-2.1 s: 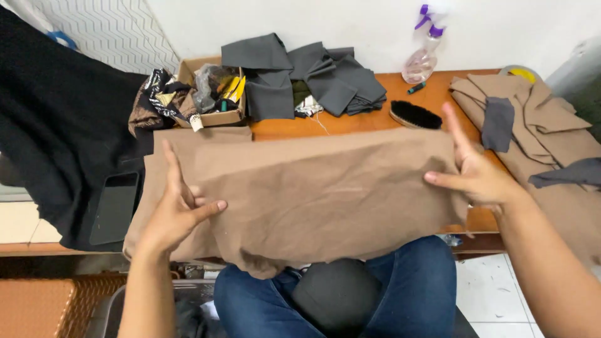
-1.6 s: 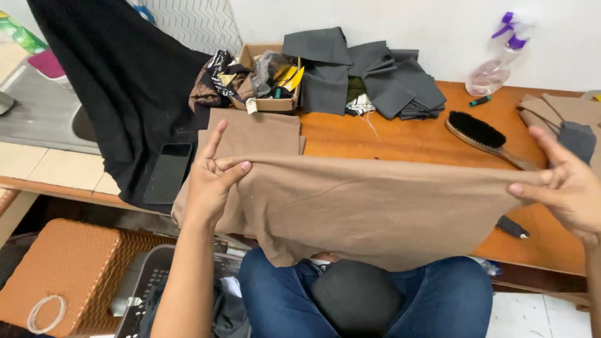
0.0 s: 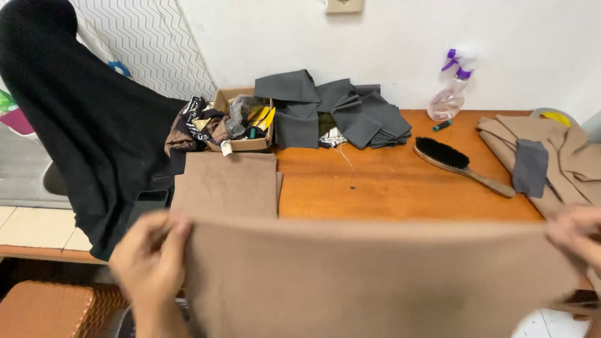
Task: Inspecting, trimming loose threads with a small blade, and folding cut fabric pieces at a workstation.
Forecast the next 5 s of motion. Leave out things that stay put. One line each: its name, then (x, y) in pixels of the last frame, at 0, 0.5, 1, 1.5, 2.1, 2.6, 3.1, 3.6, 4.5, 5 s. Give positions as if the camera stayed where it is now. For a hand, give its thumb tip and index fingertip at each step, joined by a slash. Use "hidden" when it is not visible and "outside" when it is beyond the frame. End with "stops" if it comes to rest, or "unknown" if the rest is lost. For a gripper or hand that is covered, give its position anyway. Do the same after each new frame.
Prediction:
tan cut fabric piece: (366, 277) (341, 190) (336, 196) (328, 203) (325, 210) (322, 216) (321, 213) (314, 209) (292, 198) (312, 204)
left hand: (181, 221)/(179, 219) (278, 184)/(268, 178) (298, 287)/(276, 277) (294, 285)/(291, 270) (248, 284)/(238, 277) (234, 275)/(225, 277) (242, 273)/(235, 269) (244, 266)/(236, 261) (237, 263)/(224, 261) (232, 263)/(215, 260)
right hand: (553, 232)/(557, 230) (419, 208)/(419, 182) (399, 280)/(380, 257) (404, 264)/(375, 250) (363, 319)/(343, 297) (367, 322)/(347, 304) (364, 302)/(341, 265) (231, 128)/(238, 123) (237, 101)/(235, 93) (369, 218)/(372, 204)

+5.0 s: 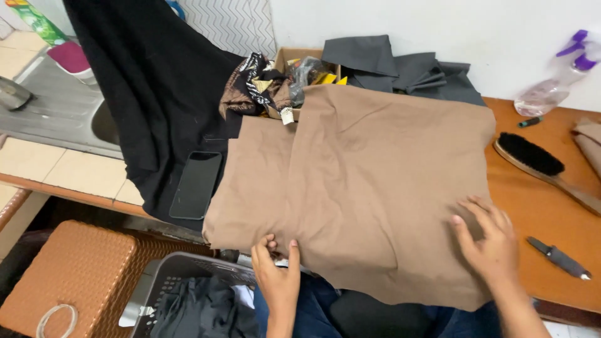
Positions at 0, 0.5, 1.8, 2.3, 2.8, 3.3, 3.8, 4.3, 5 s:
tan cut fabric piece: (390, 195) (397, 203) (381, 237) (399, 258) (396, 269) (380, 269) (396, 278) (573, 261) (442, 219)
left hand: (293, 245)/(275, 239) (309, 245)/(313, 255) unknown
right hand: (454, 222)/(458, 206) (485, 248)/(502, 242) (433, 325)/(440, 298) outside/(509, 313) outside/(460, 318) outside/(420, 316) (512, 324)/(490, 281) outside (538, 151)/(576, 125)

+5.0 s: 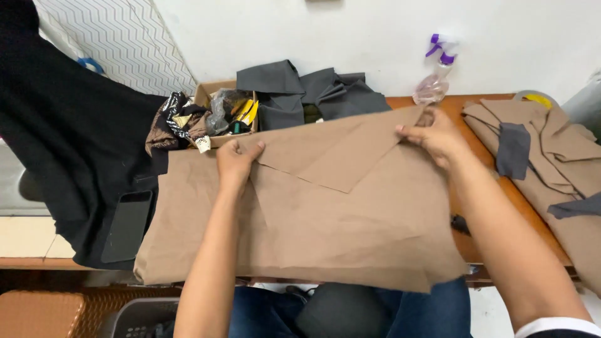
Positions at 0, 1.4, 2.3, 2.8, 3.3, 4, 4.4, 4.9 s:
tan cut fabric piece: (347, 207) (393, 219) (368, 226) (372, 212) (371, 223) (377, 216) (378, 216) (380, 223)
wooden brush with black bristles: (437, 151) (437, 151) (391, 193) (373, 237) (386, 200) (423, 130) (471, 130) (490, 171)
gray thread snips: (459, 223) (459, 223) (459, 223) (459, 223) (459, 223) (459, 223) (459, 223) (492, 210)
left hand: (260, 150)/(250, 147) (352, 236)/(347, 207) (352, 249)/(318, 195) (352, 245)/(317, 191) (352, 246)/(313, 190) (357, 250)/(305, 190) (354, 240)/(318, 191) (343, 225)/(328, 195)
right hand: (402, 134)/(428, 108) (442, 249)/(440, 220) (422, 219)/(421, 224) (419, 233)/(404, 220) (417, 211)/(412, 208) (430, 166)/(430, 159) (470, 158)/(475, 147) (504, 201)/(498, 182)

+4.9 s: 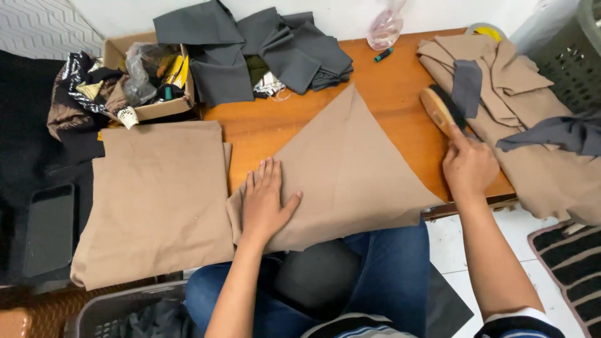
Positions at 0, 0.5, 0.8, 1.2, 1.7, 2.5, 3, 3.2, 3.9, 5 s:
tan cut fabric piece: (338, 183) (344, 180) (352, 175) (353, 174) (351, 176) (351, 173) (345, 174) (344, 176) (343, 178) (351, 176)
wooden brush with black bristles: (443, 115) (433, 136) (433, 136) (433, 136) (433, 136) (433, 136) (433, 136) (433, 136) (433, 136) (445, 126)
gray thread snips: (474, 139) (473, 138) (470, 137) (440, 137) (391, 149) (383, 151) (365, 164) (360, 164) (355, 166) (433, 140)
left hand: (301, 191)/(280, 160) (348, 162)/(341, 169) (343, 160)/(341, 165) (344, 158)/(341, 155) (342, 155)/(341, 155) (342, 152)/(341, 153) (333, 153)/(337, 152) (333, 155)/(336, 154) (335, 154)/(337, 155) (349, 132)/(345, 135)
right hand: (456, 143)/(450, 125) (473, 143)/(478, 133) (468, 146)/(474, 136) (449, 143)/(438, 135) (382, 152)/(376, 141) (376, 151)/(370, 140) (361, 162)/(357, 158) (355, 163)/(353, 159) (353, 166)/(349, 164) (432, 138)/(430, 134)

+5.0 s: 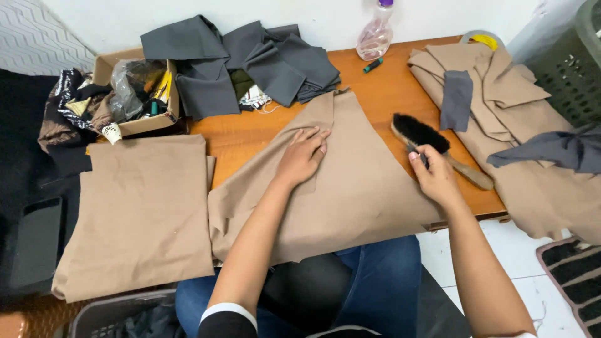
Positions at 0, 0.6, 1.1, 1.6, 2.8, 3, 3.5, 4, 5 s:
tan cut fabric piece: (329, 192) (323, 197) (355, 180) (341, 184) (349, 184) (351, 189) (343, 192) (331, 201) (326, 189)
wooden brush with black bristles: (430, 141) (442, 123) stops
gray thread snips: (419, 155) (412, 140) (419, 138) (425, 135) stops
left hand: (326, 148)/(324, 150) (261, 199)/(260, 200) (163, 269)/(172, 278) (222, 241)/(223, 222) (208, 221)/(217, 212) (259, 208)/(246, 181) (268, 232)/(257, 194) (289, 230)/(278, 194) (267, 193)/(258, 164)
right hand: (414, 154)/(413, 150) (403, 147)/(411, 129) (375, 147)/(371, 114) (347, 204)/(344, 171) (408, 215)/(407, 194) (398, 207)/(409, 199) (463, 216)/(469, 197) (288, 194)/(269, 174) (407, 260)/(417, 244)

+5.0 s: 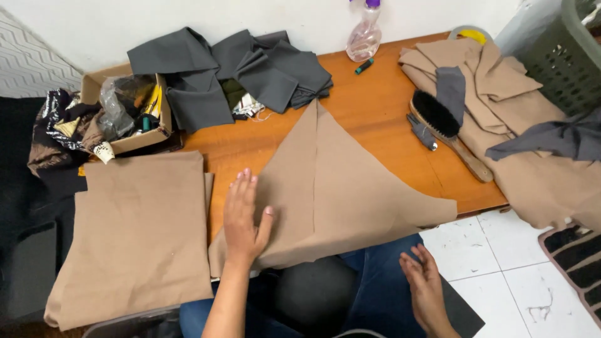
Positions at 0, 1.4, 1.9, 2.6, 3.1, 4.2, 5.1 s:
tan cut fabric piece: (329, 197) (336, 179) (338, 197) (318, 177) (308, 167) (314, 192) (339, 225)
left hand: (269, 205)/(258, 176) (310, 237)/(302, 183) (261, 277)/(281, 257) (220, 222)/(222, 216) (220, 181)/(207, 167) (285, 227)/(258, 203) (297, 239)/(304, 234)
right hand: (414, 261)/(422, 244) (419, 249)/(401, 236) (453, 259)/(447, 248) (420, 131)/(430, 142) (378, 107)/(383, 103) (323, 277)/(302, 237) (377, 230)/(365, 216)

